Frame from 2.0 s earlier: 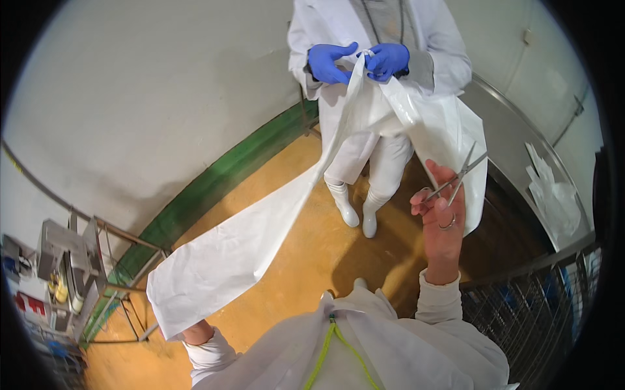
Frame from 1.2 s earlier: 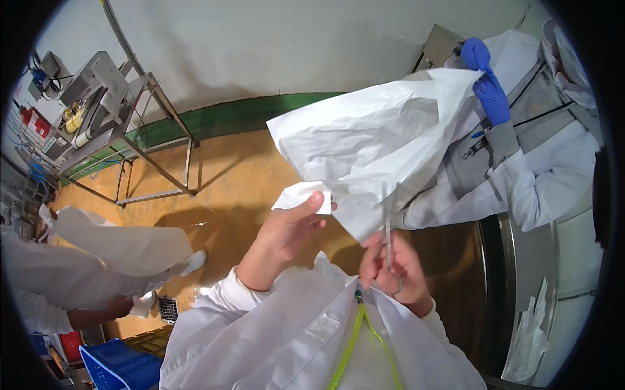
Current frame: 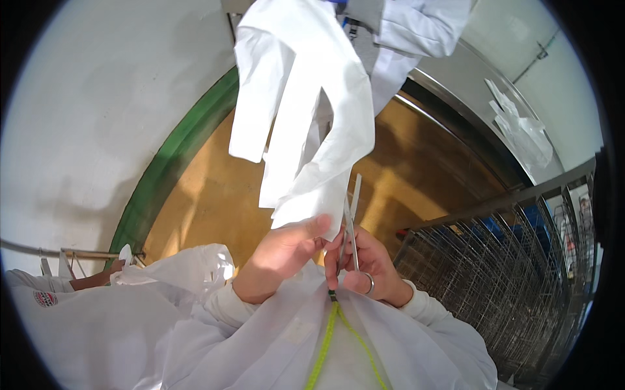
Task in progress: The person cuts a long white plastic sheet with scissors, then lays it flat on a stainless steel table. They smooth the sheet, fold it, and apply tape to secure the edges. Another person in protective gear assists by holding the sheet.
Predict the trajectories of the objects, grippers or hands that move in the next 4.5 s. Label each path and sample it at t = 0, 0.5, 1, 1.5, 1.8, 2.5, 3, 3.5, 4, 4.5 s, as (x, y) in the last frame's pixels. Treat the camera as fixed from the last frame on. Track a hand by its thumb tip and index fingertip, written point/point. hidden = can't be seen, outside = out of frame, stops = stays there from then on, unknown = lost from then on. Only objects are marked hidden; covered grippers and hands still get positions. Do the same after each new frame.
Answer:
metal scissors: (349, 226) (406, 244) (411, 260) (415, 283) (422, 289) (411, 287) (415, 286) (407, 282) (398, 281) (391, 281)
long white plastic sheet: (308, 97) (362, 89) (352, 79) (367, 94) (384, 102) (381, 94) (384, 101) (375, 119) (369, 125) (359, 127)
left hand: (320, 209)/(337, 223) (383, 241)/(388, 258) (390, 263)/(395, 269) (406, 279)/(408, 285) (410, 281)/(412, 286) (399, 245)/(407, 239) (408, 259)/(419, 252) (405, 255)/(407, 258) (394, 257)/(398, 253) (391, 255)/(392, 249)
right hand: (345, 282)/(327, 244) (393, 265)/(385, 251) (394, 282)/(392, 267) (391, 308)/(396, 285) (398, 313)/(413, 284) (396, 313)/(404, 280) (401, 316)/(410, 292) (389, 323)/(390, 296) (380, 318)/(382, 291) (374, 318)/(376, 294)

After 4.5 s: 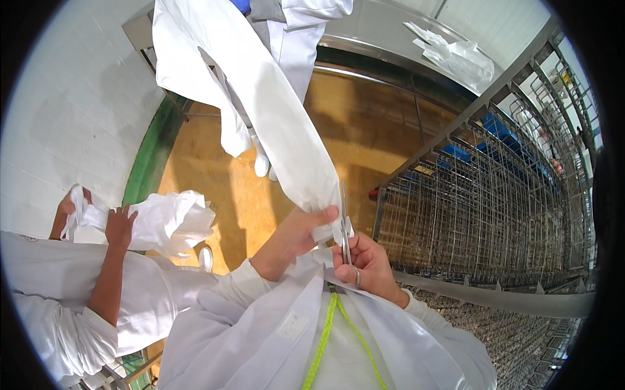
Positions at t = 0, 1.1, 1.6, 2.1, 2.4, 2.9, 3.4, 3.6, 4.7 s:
metal scissors: (345, 229) (314, 181) (254, 108) (214, 63) (192, 39) (164, 17) outside outside outside
long white plastic sheet: (259, 97) (238, 76) (218, 78) (198, 83) (191, 85) (179, 86) (177, 79) (179, 84) (176, 89)
left hand: (336, 204)/(340, 201) (314, 232)/(320, 219) (283, 240)/(283, 225) (269, 246)/(268, 233) (259, 250)/(259, 236) (230, 259)/(230, 245) (211, 264)/(216, 250) (210, 267)/(216, 258) (213, 279)/(215, 276)
right hand: (340, 272)/(337, 249) (317, 221)/(316, 211) (250, 135)/(253, 133) (201, 78)/(213, 79) (175, 50)/(190, 56) (150, 25)/(165, 31) (146, 1)/(157, 8) outside outside

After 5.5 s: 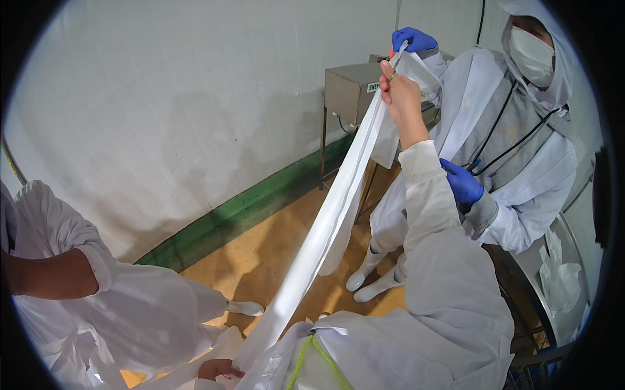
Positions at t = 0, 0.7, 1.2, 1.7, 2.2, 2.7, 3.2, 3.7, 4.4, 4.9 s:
metal scissors: (396, 63) (406, 72) (417, 84) (424, 78) (425, 78) (428, 55) (433, 42) (440, 28) (436, 233) (464, 329)
long white plastic sheet: (342, 190) (341, 202) (351, 209) (356, 206) (355, 205) (361, 200) (368, 197) (375, 187) (354, 232) (359, 212)
left hand: (253, 363)/(253, 358) (251, 359)/(250, 355) (254, 359)/(253, 356) (257, 362)/(256, 359) (256, 357)/(256, 355) (256, 352)/(256, 351) (259, 349)/(258, 348) (261, 344)/(260, 345) (257, 354)/(254, 353) (268, 324)/(264, 318)
right hand: (382, 63)/(384, 77) (397, 65)/(396, 77) (408, 81)/(405, 92) (414, 78)/(412, 89) (415, 74)/(413, 87) (414, 51)/(416, 68) (420, 37)/(425, 52) (430, 22)/(432, 33) (424, 260)/(427, 243) (446, 343)/(451, 332)

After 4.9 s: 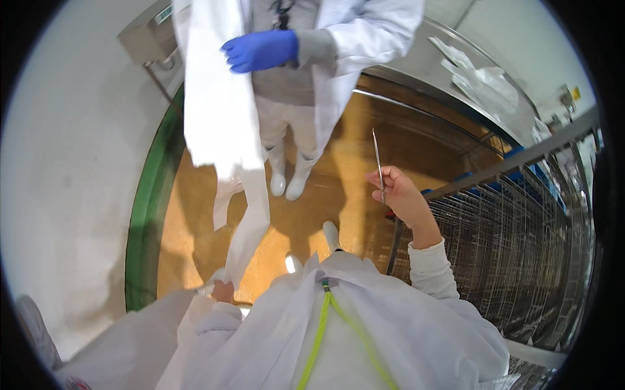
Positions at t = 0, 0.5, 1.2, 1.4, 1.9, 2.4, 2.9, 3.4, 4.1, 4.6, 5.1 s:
metal scissors: (379, 166) (454, 123) (431, 63) (440, 66) (398, 56) (378, 41) stops
long white plastic sheet: (225, 127) outside outside outside hidden hidden hidden hidden hidden hidden hidden
white plastic sheet with handwriting: (480, 83) (480, 83) (480, 83) (480, 83) (480, 83) (480, 83) (476, 79) (470, 55) (452, 8) (450, 12) outside
left hand: (228, 281)/(223, 278) (308, 232)/(303, 231) (389, 124)/(381, 123) (391, 105)/(383, 106) (385, 79)/(379, 85) (404, 70)/(399, 75) (412, 67)/(408, 69) (459, 59)/(458, 50) outside outside outside
right hand: (376, 192)/(373, 177) (439, 139)/(440, 135) (431, 76)/(426, 72) (439, 77)/(436, 72) (401, 67)/(399, 66) (417, 64)/(416, 60) (486, 83)/(486, 79) unknown

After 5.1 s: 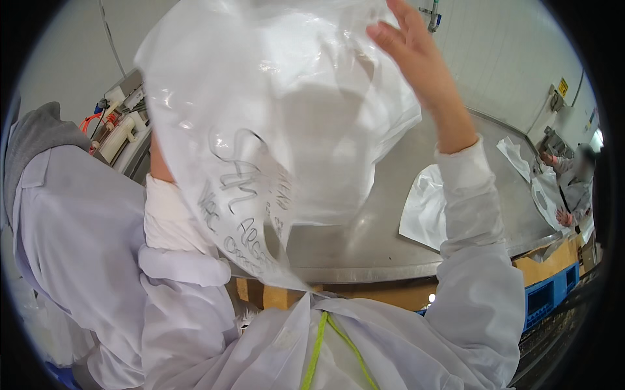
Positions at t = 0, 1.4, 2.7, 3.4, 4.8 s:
white plastic sheet with handwriting: (283, 117) (341, 197) (373, 132) (420, 183) (315, 181)
left hand: (176, 50)/(179, 43) (280, 100)/(274, 91) (235, 120)/(233, 119) (322, 211)/(327, 201) (341, 227)/(335, 236)
right hand: (369, 21)/(380, 4) (445, 175)/(439, 172) (504, 109)/(501, 103) (567, 157)/(563, 146) (387, 260)/(402, 223)

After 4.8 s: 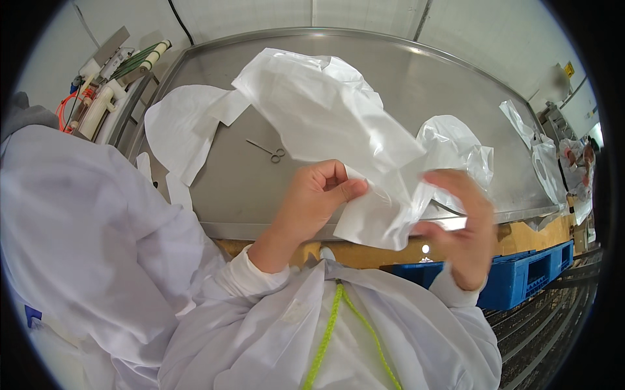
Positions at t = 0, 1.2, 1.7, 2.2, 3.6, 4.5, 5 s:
white plastic sheet with handwriting: (332, 127) (259, 149) (306, 164) (368, 127) (396, 66) (326, 166) (337, 142)
left hand: (363, 181)/(354, 192) (305, 204)/(285, 189) (203, 154)/(201, 145) (243, 80)/(245, 61) (249, 49)/(248, 51) (257, 138)/(230, 140) (252, 175)/(235, 150)
right hand: (418, 224)/(436, 182) (291, 183)/(286, 168) (408, 91)/(410, 85) (493, 111)/(505, 79) (526, 33)/(518, 22) (383, 140)/(396, 107) (385, 58)/(396, 39)

